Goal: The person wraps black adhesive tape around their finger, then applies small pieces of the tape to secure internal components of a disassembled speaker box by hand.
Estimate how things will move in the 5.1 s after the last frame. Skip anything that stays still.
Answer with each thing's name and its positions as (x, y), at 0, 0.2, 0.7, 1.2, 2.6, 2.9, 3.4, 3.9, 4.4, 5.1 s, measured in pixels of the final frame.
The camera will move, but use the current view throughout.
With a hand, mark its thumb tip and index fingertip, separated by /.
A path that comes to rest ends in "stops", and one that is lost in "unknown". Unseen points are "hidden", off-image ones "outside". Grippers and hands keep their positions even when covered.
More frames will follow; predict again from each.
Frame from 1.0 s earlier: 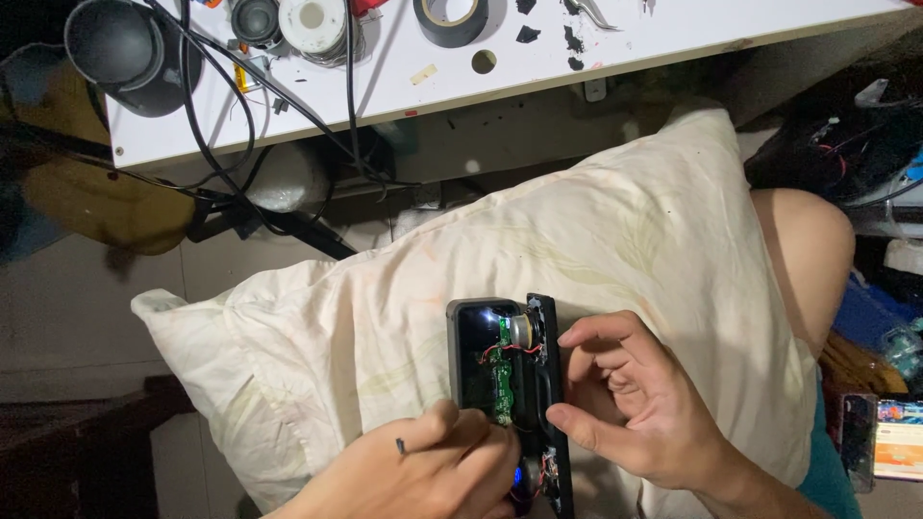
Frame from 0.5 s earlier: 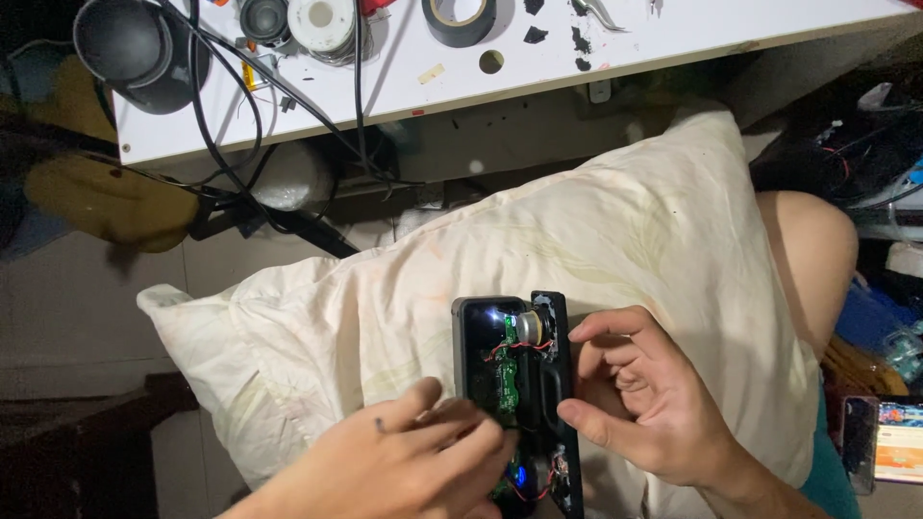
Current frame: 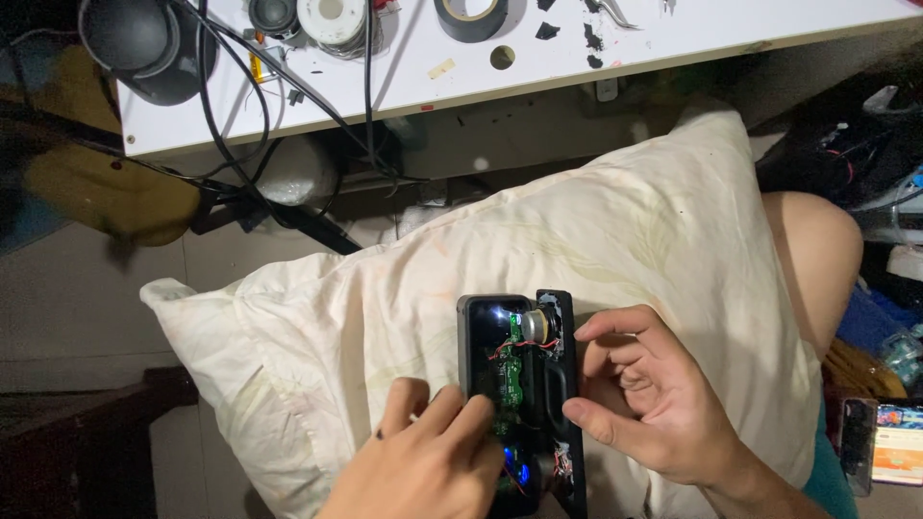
disassembled black speaker box: (519, 404) (533, 401) (597, 399) (593, 441) (428, 448) (420, 449) (428, 456) stops
left hand: (482, 443)/(465, 470) (502, 440)/(485, 465) (508, 428)/(499, 447) (487, 409)/(480, 453) (489, 483)/(502, 464) (486, 488)/(503, 466) (467, 502)/(437, 482) (396, 440)/(396, 414) unknown
right hand: (568, 406)/(582, 339) (568, 407)/(582, 338) (558, 409)/(572, 342) (557, 405)/(570, 338) (573, 403)/(595, 342) (579, 398)/(598, 342) (587, 395)/(601, 343) (638, 295)/(643, 273) (716, 210)/(719, 192) (641, 217)/(642, 199)

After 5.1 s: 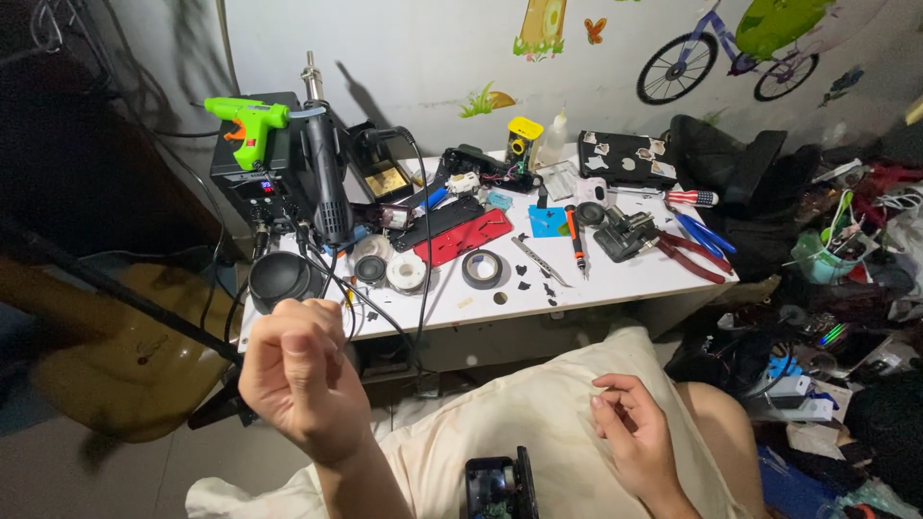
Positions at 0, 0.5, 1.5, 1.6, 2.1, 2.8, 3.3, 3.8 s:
black tape roll: (482, 268) (482, 268) (484, 267) (492, 266) (532, 332) (572, 367) (599, 414) outside
left hand: (296, 333)/(323, 363) (277, 322)/(306, 352) (363, 281)/(375, 292) (396, 281)/(404, 287) (502, 330)/(523, 311) (531, 344)/(536, 347) (572, 405)/(572, 381) outside
right hand: (596, 400)/(594, 388) (587, 396)/(584, 384) (474, 284)/(495, 232) (484, 286)/(500, 234) (521, 358)/(565, 301) (551, 400)/(562, 327) (569, 446)/(578, 368) outside/(588, 514)

